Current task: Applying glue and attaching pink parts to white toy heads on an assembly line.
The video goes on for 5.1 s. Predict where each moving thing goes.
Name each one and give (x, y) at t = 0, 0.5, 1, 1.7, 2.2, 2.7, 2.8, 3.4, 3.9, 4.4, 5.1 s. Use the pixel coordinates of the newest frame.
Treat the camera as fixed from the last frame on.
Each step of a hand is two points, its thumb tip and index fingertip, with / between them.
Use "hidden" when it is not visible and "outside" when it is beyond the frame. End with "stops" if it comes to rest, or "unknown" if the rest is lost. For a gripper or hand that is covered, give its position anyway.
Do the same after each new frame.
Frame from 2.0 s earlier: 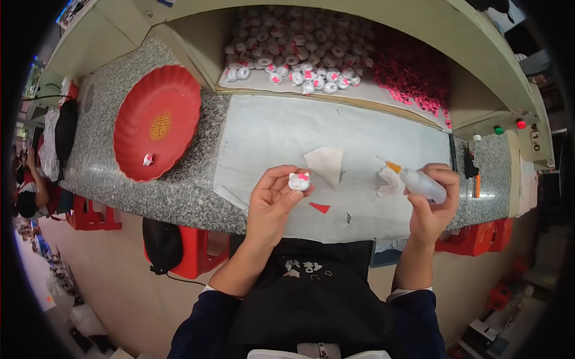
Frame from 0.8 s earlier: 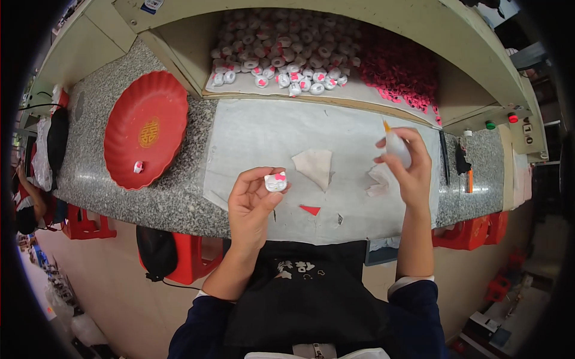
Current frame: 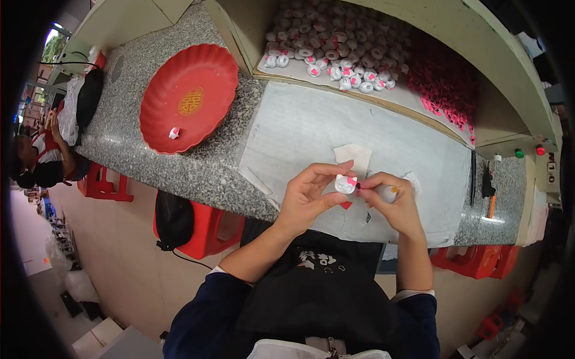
translucent glue bottle with orange nozzle: (387, 193) (404, 203) (389, 203) (384, 215) (384, 215) (383, 212) (386, 214) (377, 209) (387, 201) (385, 196) (416, 202)
white toy head with pink bow: (346, 184) (346, 188) (349, 197) (352, 210) (354, 204) (348, 204) (351, 205) (342, 199) (222, 121) (228, 127) (228, 127)
white toy head with pink bow: (379, 85) (379, 85) (379, 85) (379, 85) (379, 85) (379, 85) (379, 85) hidden hidden hidden (371, 125)
small pink plastic part: (358, 187) (370, 197) (349, 204) (352, 216) hidden hidden hidden hidden hidden hidden hidden
left hand: (342, 195)/(341, 170) (344, 202)/(343, 178) (347, 208)/(351, 189) (343, 219)/(349, 203) (346, 215)/(353, 196) (342, 214)/(347, 197) (345, 213)/(350, 195) (339, 213)/(343, 194) (220, 125)/(216, 125) (316, 102)/(303, 103) (369, 134)/(372, 122)
right hand: (366, 192)/(363, 189) (378, 197)/(384, 193) (359, 203)/(365, 197) (356, 218)/(359, 200) (356, 214)/(363, 197) (354, 214)/(356, 197) (357, 213)/(357, 196) (350, 206)/(349, 191) (364, 198)/(366, 178) (364, 203)/(378, 169) (412, 211)/(421, 184)

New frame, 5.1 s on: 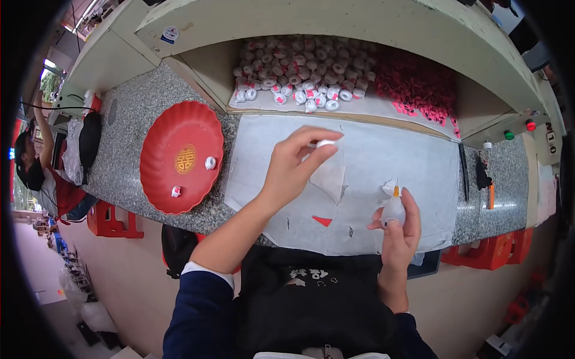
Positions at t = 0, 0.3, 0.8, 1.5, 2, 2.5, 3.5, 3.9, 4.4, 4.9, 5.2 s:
translucent glue bottle with orange nozzle: (394, 211) (403, 223) (366, 253) (364, 255) (364, 255) (361, 256) (409, 117) (391, 117) (394, 190) (353, 214) (355, 216)
white toy head with pink bow: (326, 144) (315, 207) (308, 213) (312, 214) (311, 214) (315, 216) (298, 201) (291, 195) (297, 200) (309, 210) (312, 214)
small pink plastic part: hidden hidden hidden hidden hidden hidden hidden hidden (357, 183) (316, 217) (316, 219)
left hand: (331, 152)/(332, 140) (317, 216)/(319, 201) (316, 225)/(311, 198) (318, 228)/(315, 201) (317, 228)/(314, 201) (322, 229)/(319, 204) unknown
right hand: (390, 220)/(398, 191) (406, 229)/(418, 213) (348, 269)/(384, 250) (345, 272)/(381, 251) (347, 268)/(381, 252) (343, 269)/(378, 253) (396, 116)/(400, 102) (390, 119)/(385, 105) (364, 186)/(369, 184) (325, 220)/(330, 215) (326, 219)/(333, 211)

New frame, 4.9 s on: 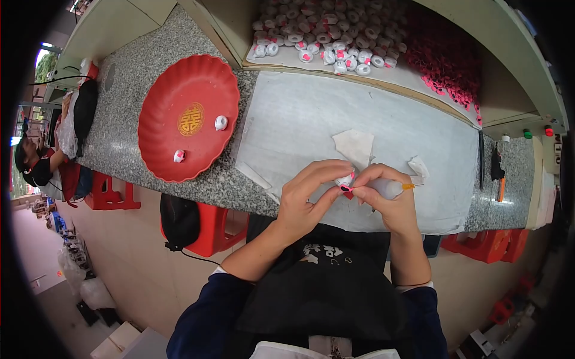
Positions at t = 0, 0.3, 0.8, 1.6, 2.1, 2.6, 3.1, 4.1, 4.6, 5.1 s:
translucent glue bottle with orange nozzle: (387, 188) (387, 190) (381, 199) (381, 203) (384, 202) (387, 199) (382, 196) (393, 189) (404, 194) (433, 204)
white toy head with pink bow: (344, 180) (346, 184) (349, 191) (351, 195) (351, 192) (347, 190) (342, 187) (236, 124) (195, 102) (195, 102)
white toy head with pink bow: (340, 67) (340, 67) (340, 67) (340, 67) (340, 67) (340, 67) (340, 67) (340, 67) (331, 73) (344, 173)
left hand: (340, 190)/(345, 169) (344, 194)/(347, 175) (340, 203)/(344, 182) (342, 205)/(347, 187) (341, 202)/(345, 184) (335, 199)/(342, 184) (336, 197)/(341, 180) (234, 111)/(227, 87) (334, 84)/(331, 74) (338, 184)/(336, 157)
right hand: (357, 192)/(361, 187) (356, 191)/(364, 183) (349, 203)/(352, 176) (353, 206)/(354, 185) (355, 203)/(354, 182) (356, 201)/(351, 181) (350, 198)/(345, 179) (370, 190)/(381, 155) (397, 202)/(398, 181) (431, 211)/(442, 197)

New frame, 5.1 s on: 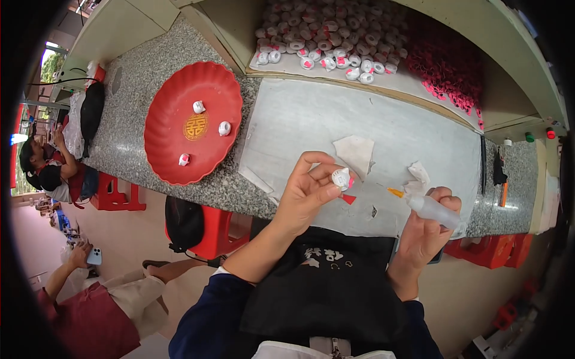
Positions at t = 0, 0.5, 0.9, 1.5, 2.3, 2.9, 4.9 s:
translucent glue bottle with orange nozzle: (431, 210) (389, 238) (384, 239) (382, 242) (382, 241) (406, 223) (383, 198)
left hand: (337, 190)/(335, 163) (332, 194)/(333, 165) (333, 195)/(334, 167) (332, 195)/(333, 167) (340, 203)/(339, 176) (330, 190)/(325, 162) (341, 200)/(345, 181)
right hand: (428, 216)/(440, 203) (367, 254)/(405, 236) (361, 254)/(396, 238) (358, 253)/(393, 240) (359, 250)/(394, 240) (389, 231)/(419, 218) (355, 199)/(367, 185)

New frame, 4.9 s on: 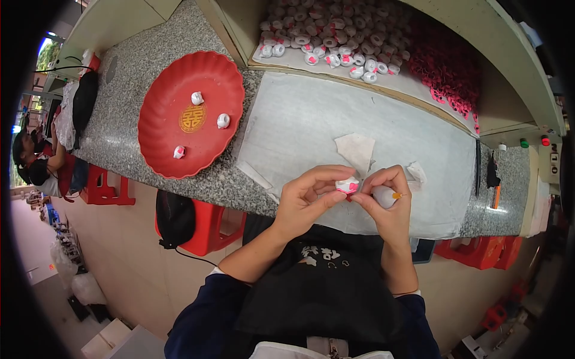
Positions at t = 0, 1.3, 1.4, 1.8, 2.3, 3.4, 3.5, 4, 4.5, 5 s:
translucent glue bottle with orange nozzle: (385, 196) (376, 203) (377, 204) (375, 205) (382, 213) (411, 201) (408, 196) (408, 213) (389, 226) (385, 230)
white toy head with pink bow: (347, 186) (346, 193) (347, 193) (345, 197) (351, 208) (180, 140) stops
white toy head with pink bow: (369, 77) (369, 77) (369, 77) (369, 77) (369, 77) (369, 90) (351, 120) (334, 178) stops
left hand: (343, 197)/(348, 178) (338, 203)/(345, 182) (340, 203)/(345, 183) (338, 204)/(344, 188) (346, 220)/(349, 203) (370, 105)/(371, 90) (357, 132)/(361, 117) (331, 191)/(332, 166) stops
right hand: (356, 196)/(368, 182) (348, 201)/(351, 184) (349, 202)/(352, 185) (348, 205)/(350, 187) (354, 215)/(356, 198) (407, 208)/(413, 188) (405, 203)/(410, 186) (401, 218)/(423, 203) (369, 241)/(404, 224) (365, 244)/(399, 228)

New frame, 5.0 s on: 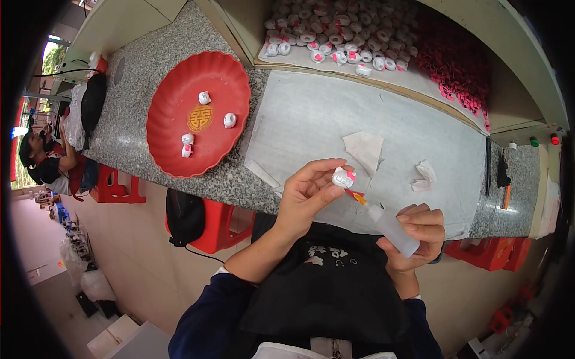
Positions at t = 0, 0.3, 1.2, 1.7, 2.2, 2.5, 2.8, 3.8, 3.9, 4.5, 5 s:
translucent glue bottle with orange nozzle: (393, 230) (394, 229) (392, 227) (443, 143) (440, 76) (444, 138) (392, 198) (384, 201) stops
white toy head with pink bow: (343, 177) (345, 178) (345, 178) (297, 153) (300, 160) (317, 164) (341, 180) (350, 191) (350, 191) (352, 197) (354, 197)
small pink plastic part: hidden hidden hidden hidden hidden (412, 124) (352, 199) (347, 199) (347, 199) (353, 204) hidden
left hand: (341, 191)/(341, 161) (342, 193)/(343, 162) (343, 191)/(346, 168) (298, 169)/(289, 140) (300, 173)/(292, 145) (320, 178)/(314, 150) (335, 192)/(337, 170) (342, 202)/(347, 183) (341, 203)/(348, 183) (344, 206)/(348, 191) (345, 207)/(351, 188)
right hand: (372, 244)/(407, 228) (372, 242)/(409, 229) (372, 237)/(403, 226) (432, 149)/(442, 131) (434, 77)/(441, 70) (423, 127)/(425, 126) (359, 201)/(365, 194) (356, 200)/(371, 179) (354, 205)/(366, 177) (355, 207)/(357, 188) (357, 204)/(358, 187)

